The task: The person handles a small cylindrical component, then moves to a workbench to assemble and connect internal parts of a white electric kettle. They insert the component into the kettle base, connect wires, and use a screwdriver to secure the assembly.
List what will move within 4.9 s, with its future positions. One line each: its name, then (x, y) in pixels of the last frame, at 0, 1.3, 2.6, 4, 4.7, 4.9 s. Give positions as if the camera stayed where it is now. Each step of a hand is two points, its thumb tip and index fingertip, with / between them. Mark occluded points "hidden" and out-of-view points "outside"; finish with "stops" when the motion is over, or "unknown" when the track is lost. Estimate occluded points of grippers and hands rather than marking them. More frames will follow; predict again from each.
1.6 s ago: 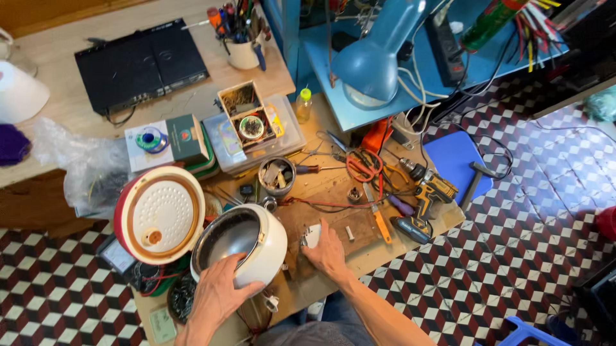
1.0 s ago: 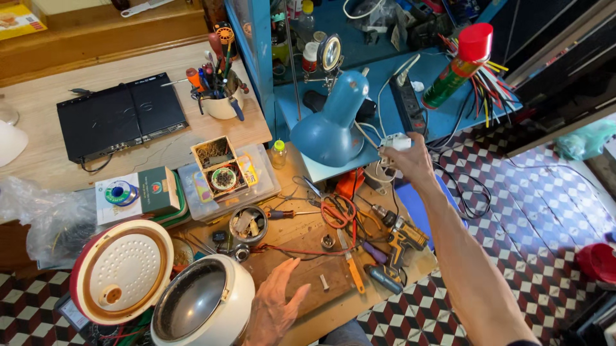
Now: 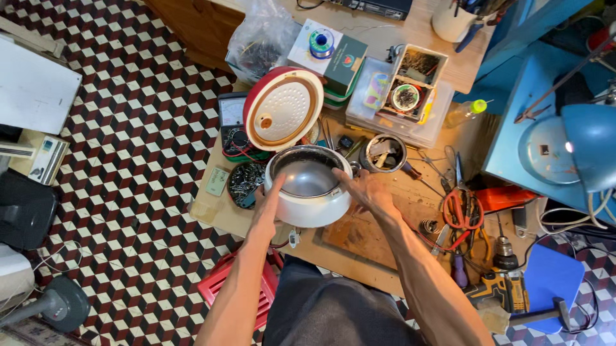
white rice cooker with red hinged lid: (309, 185) (335, 222) (371, 234) (368, 232) (366, 230) (363, 228)
dark metal inner pot: (308, 174) (337, 219) (386, 229) (396, 232) (401, 230) (410, 229)
small metal cylindrical thermostat: (354, 168) (354, 168) (354, 168) (346, 228) stops
left hand: (281, 180)/(265, 186) (311, 230)/(287, 204) (364, 201)/(349, 188) (366, 227)/(358, 228) (370, 226)/(359, 221) (368, 224)/(358, 220)
right hand: (337, 172)/(355, 174) (365, 240)/(375, 231) (389, 259)/(370, 266) (379, 248)/(380, 245) (389, 243)/(389, 242) (391, 239)/(392, 240)

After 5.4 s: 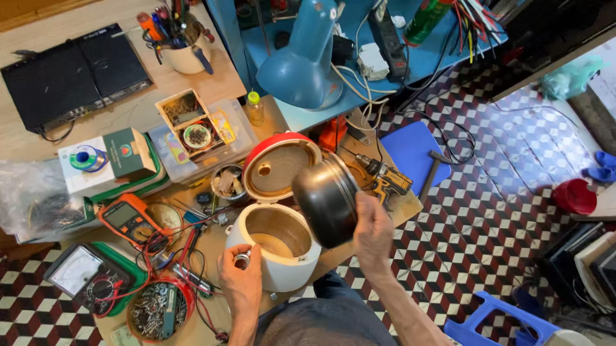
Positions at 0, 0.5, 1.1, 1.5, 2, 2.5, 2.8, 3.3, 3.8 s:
dark metal inner pot: (327, 200) (228, 185) (90, 96) (136, 99) (113, 111) (113, 111) hidden hidden hidden
small metal cylindrical thermostat: (242, 259) (204, 284) (193, 296) (172, 289) (163, 273) (222, 243) (258, 237) (289, 231) hidden
left hand: (256, 246)/(248, 248) (216, 268)/(214, 263) (201, 289)/(196, 286) (179, 289)/(173, 283) (175, 277)/(161, 269) (235, 249)/(209, 234) (274, 244)/(247, 230) (262, 303)/(268, 292) (259, 292)/(258, 279)
right hand: (362, 202)/(353, 202) (288, 146)/(271, 143) (139, 71)/(114, 65) (181, 95)/(165, 89) (157, 97)/(154, 91) (242, 222)/(227, 228) (270, 222)/(252, 222) (286, 221)/(281, 223) (280, 235)/(274, 231)

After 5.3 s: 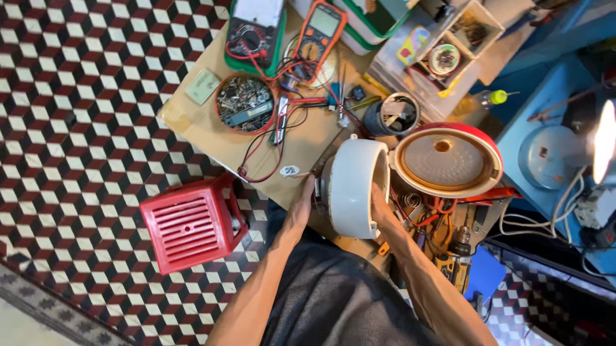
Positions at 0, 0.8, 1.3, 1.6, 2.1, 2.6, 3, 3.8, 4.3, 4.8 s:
white rice cooker with red hinged lid: (354, 187) (359, 186) (350, 194) (339, 203) (339, 197) (347, 197) (351, 198) (356, 198) (359, 198) (358, 191)
small metal cylindrical thermostat: hidden hidden (343, 193) (329, 201) (326, 197) (312, 194) (313, 195) (315, 197) (319, 197) (369, 196)
left hand: (308, 182)/(311, 177) (370, 205)/(324, 166) (338, 204)/(310, 165) (320, 221)/(285, 180) (322, 215)/(284, 179) (335, 216)/(293, 179) (341, 217)/(299, 179) (350, 219)/(304, 178) (348, 215)/(306, 179) (349, 206)/(304, 167)
right hand: (366, 181)/(353, 178) (450, 190)/(449, 186) (454, 188)/(455, 184) (441, 189)/(443, 183) (411, 207)/(411, 204) (316, 205)/(315, 194) (309, 207)/(306, 202) (319, 195)/(325, 185) (325, 194)/(326, 189) (375, 191)/(373, 186)

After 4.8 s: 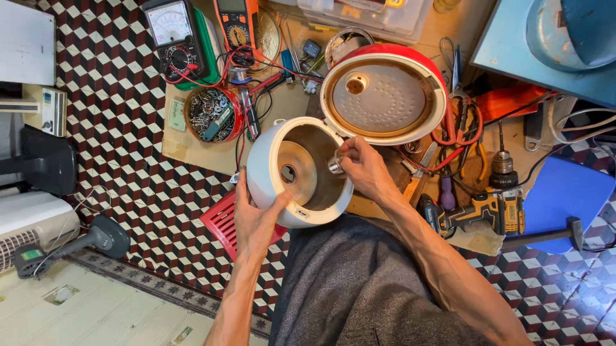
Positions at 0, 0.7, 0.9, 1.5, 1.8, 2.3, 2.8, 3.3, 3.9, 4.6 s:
white rice cooker with red hinged lid: (300, 173) (255, 162) (255, 166) (314, 155) (332, 156) (331, 170) (315, 184) (318, 181) (314, 186) (313, 188)
small metal cylindrical thermostat: (337, 165) (431, 127) (416, 153) (390, 162) (401, 162) (416, 171) (416, 191) (379, 241) (334, 253) hidden
left hand: (288, 194)/(246, 166) (256, 188)/(198, 137) (264, 187)/(213, 138) (360, 188)/(351, 162) (381, 208)/(388, 190) (389, 228)/(395, 205) (285, 208)/(275, 189) (314, 197)/(313, 180) (302, 194)/(301, 187) (308, 158)/(310, 142)
right hand: (341, 159)/(341, 152) (433, 119)/(423, 119) (420, 149)/(408, 150) (392, 161)/(378, 159) (402, 158)/(391, 159) (411, 168)/(401, 165) (416, 193)/(411, 186) (386, 240)/(380, 223) (345, 242)/(348, 220) (294, 186)/(322, 151)

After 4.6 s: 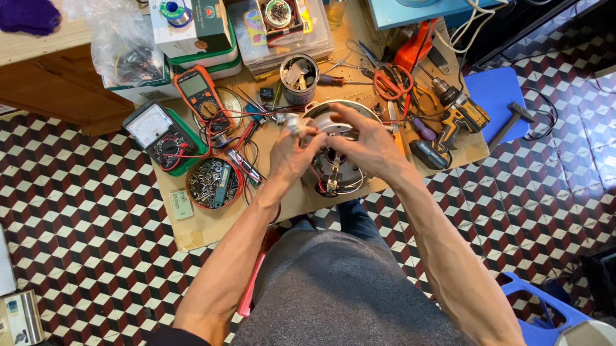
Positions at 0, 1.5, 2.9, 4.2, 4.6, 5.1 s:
white rice cooker with red hinged lid: (342, 149) (334, 123) stops
left hand: (322, 138)/(316, 128) (349, 146)/(331, 153) (368, 139)/(357, 138) (366, 126)/(361, 111) (365, 122)/(363, 108) (364, 125)/(353, 104)
right hand: (332, 140)/(335, 109) (352, 73)/(344, 73) (390, 105)/(376, 105) (388, 103)/(378, 101) stops

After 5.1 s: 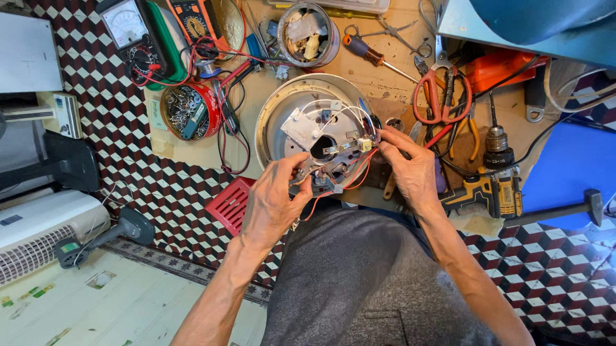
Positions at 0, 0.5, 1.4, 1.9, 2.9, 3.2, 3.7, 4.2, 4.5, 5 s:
small metal cylindrical thermostat: hidden (411, 170) (353, 230) (322, 232) (320, 227) (320, 226) (333, 227) (339, 217) (335, 212) (319, 206)
left hand: (307, 180)/(302, 153) (236, 199)/(236, 179) (293, 244)/(272, 214) (294, 235)/(280, 214) (290, 227)/(282, 201) (287, 227)/(280, 201) (292, 230)/(280, 202) (326, 248)/(310, 214) (334, 236)/(321, 206) (322, 228)/(302, 202)
right hand: (383, 144)/(380, 132) (410, 150)/(404, 143) (351, 212)/(340, 210) (316, 219)/(306, 205) (313, 207)/(305, 209) (311, 207)/(303, 207) (339, 213)/(322, 207) (363, 194)/(336, 194) (357, 191)/(335, 203) (342, 207)/(336, 193)

